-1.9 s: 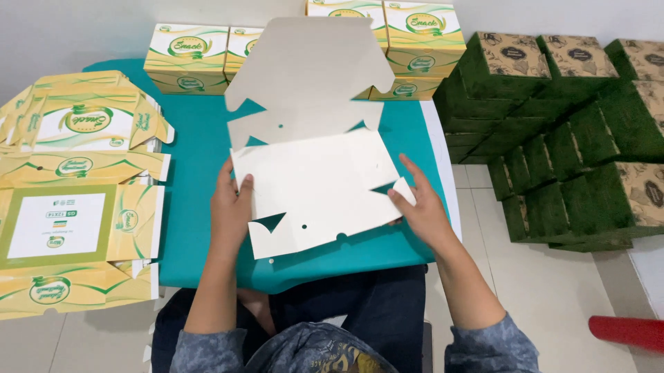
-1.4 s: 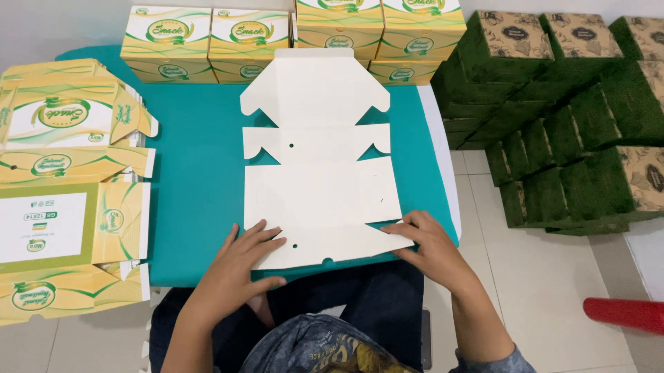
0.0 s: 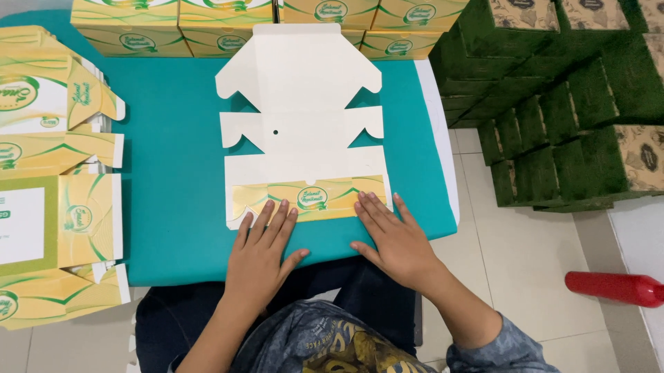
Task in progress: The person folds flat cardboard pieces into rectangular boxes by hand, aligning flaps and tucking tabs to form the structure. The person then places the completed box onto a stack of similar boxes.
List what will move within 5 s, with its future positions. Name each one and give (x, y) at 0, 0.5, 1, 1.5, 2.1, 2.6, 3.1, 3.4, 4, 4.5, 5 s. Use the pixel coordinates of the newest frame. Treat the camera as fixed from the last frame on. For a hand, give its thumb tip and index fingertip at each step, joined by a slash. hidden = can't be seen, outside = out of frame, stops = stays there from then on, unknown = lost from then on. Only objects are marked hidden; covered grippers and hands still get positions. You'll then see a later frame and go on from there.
yellow snack box cardboard blank: (304, 135) (311, 148) (314, 182) (314, 172) (315, 166) (312, 167) (316, 178) (316, 166) (312, 167) stops
left hand: (310, 251)/(297, 209) (281, 261)/(224, 213) (253, 231)/(257, 226) (258, 209)/(218, 177) (318, 252)/(304, 211) (289, 236)/(252, 194) (259, 230)/(227, 205) (264, 212)/(240, 206) (311, 238)/(319, 217) (335, 262)/(317, 213) (332, 269)/(329, 218)
right hand: (350, 246)/(354, 205) (348, 220)/(334, 212) (386, 235)/(388, 195) (318, 224)/(311, 194) (342, 236)/(338, 203) (369, 216)/(394, 171) (377, 216)/(400, 169) (381, 203)/(399, 165) (373, 190)/(373, 174) (321, 253)/(315, 215) (366, 222)/(355, 214)

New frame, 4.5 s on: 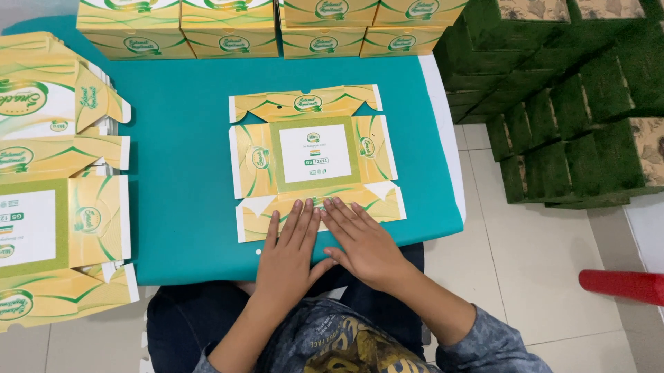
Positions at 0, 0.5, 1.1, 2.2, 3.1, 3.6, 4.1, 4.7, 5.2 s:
yellow snack box cardboard blank: (314, 162) (312, 162) (325, 153) (318, 159) (312, 157) (311, 157) (313, 152) stops
left hand: (338, 261)/(320, 211) (336, 267)/(332, 216) (340, 276)/(326, 220) (225, 222)/(238, 207) (213, 199)/(209, 191) (235, 209)/(242, 193) (235, 211)/(242, 198) (263, 217)/(264, 196) (266, 223)/(261, 193)
right hand: (323, 251)/(318, 214) (369, 220)/(357, 212) (394, 131)/(395, 119) (288, 253)/(281, 218) (245, 231)/(239, 210) (256, 242)/(244, 216) (314, 196)/(311, 178) (269, 229)/(262, 205) (306, 220)/(305, 203)

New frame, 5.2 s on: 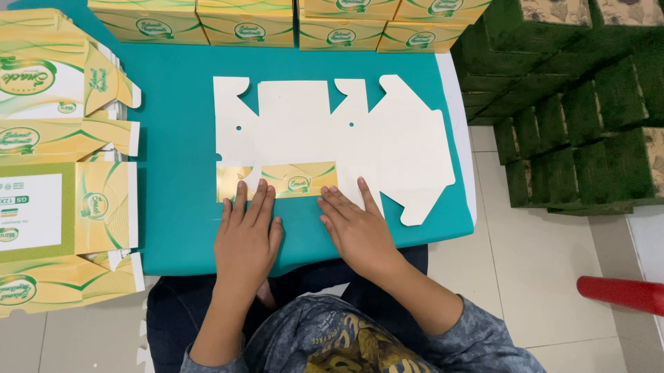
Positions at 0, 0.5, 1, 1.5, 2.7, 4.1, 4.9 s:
yellow snack box cardboard blank: (330, 148) (330, 148) (330, 146) (330, 139) (331, 139) (320, 141) (372, 182)
left hand: (277, 217)/(273, 187) (329, 209)/(333, 180) (339, 209)/(333, 182) (353, 221)/(349, 187) (387, 220)/(382, 184) (397, 226)/(380, 187) (349, 280)/(330, 263)
right hand: (319, 217)/(317, 199) (329, 216)/(320, 203) (385, 215)/(375, 191) (370, 184)/(382, 173) (386, 214)/(374, 196) (407, 208)/(408, 179) (382, 306)/(386, 302)

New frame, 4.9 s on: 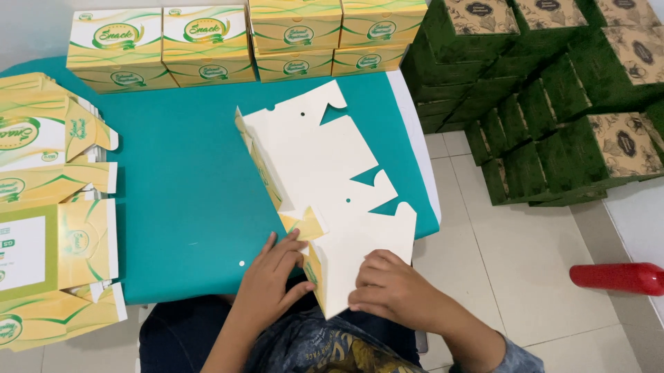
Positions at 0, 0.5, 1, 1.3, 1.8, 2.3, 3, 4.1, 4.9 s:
yellow snack box cardboard blank: (330, 192) (323, 170) (327, 166) (324, 167) (324, 165) (335, 188) (301, 178) stops
left hand: (317, 286)/(300, 272) (299, 280)/(296, 271) (292, 273)/(299, 266) (294, 271)/(299, 268) (295, 269)/(298, 268) (267, 288)/(277, 285) (176, 215)/(182, 199) (208, 215)/(194, 197) (262, 234)/(262, 207)
right hand: (348, 306)/(353, 303) (308, 272)/(311, 269) (318, 275)/(301, 257) (327, 269)/(302, 253) (362, 262)/(343, 242) (382, 260)/(375, 255) (243, 227)/(236, 216) (249, 242)/(248, 218) (286, 260)/(277, 224)

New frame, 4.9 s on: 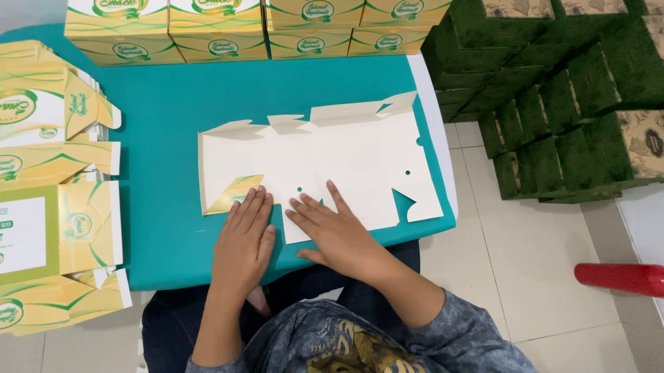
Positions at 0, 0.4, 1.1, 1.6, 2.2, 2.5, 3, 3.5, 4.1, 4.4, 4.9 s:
yellow snack box cardboard blank: (316, 168) (315, 164) (315, 164) (314, 163) (313, 164) (302, 161) (303, 155) stops
left hand: (273, 224)/(272, 195) (274, 225)/(273, 196) (291, 227)/(286, 198) (286, 227)/(283, 197) (324, 228)/(315, 192) (317, 224)/(305, 190) (312, 228)/(304, 189) (323, 219)/(321, 188) (322, 220)/(320, 189) (355, 226)/(352, 188) (369, 210)/(374, 178)
right hand: (297, 251)/(288, 213) (305, 196)/(301, 173) (299, 216)/(290, 199) (319, 217)/(310, 200) (329, 238)/(320, 201) (376, 234)/(371, 191) (378, 182)/(379, 175) (351, 190)/(343, 178) (378, 201)/(370, 189) (373, 199)/(366, 189) (429, 194)/(414, 178)

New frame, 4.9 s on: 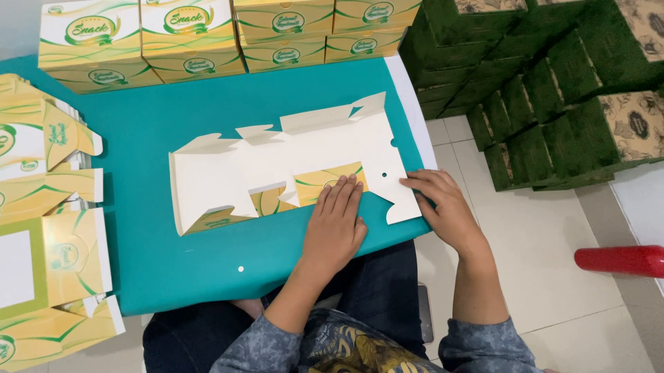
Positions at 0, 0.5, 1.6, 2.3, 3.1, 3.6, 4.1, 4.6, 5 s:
left hand: (358, 217)/(361, 184) (367, 216)/(367, 181) (381, 209)/(369, 178) (374, 204)/(375, 197) (340, 184)/(339, 175) (342, 188)/(344, 183) (336, 185)/(341, 179) (334, 186)/(337, 181) (344, 194)/(337, 189)
right hand: (417, 196)/(400, 181) (394, 182)/(402, 175) (406, 186)/(389, 181) (381, 102)/(369, 87) (369, 150)/(358, 135) (403, 183)/(385, 170) (346, 229)/(342, 199) (370, 185)/(367, 183) (372, 187)/(355, 177)

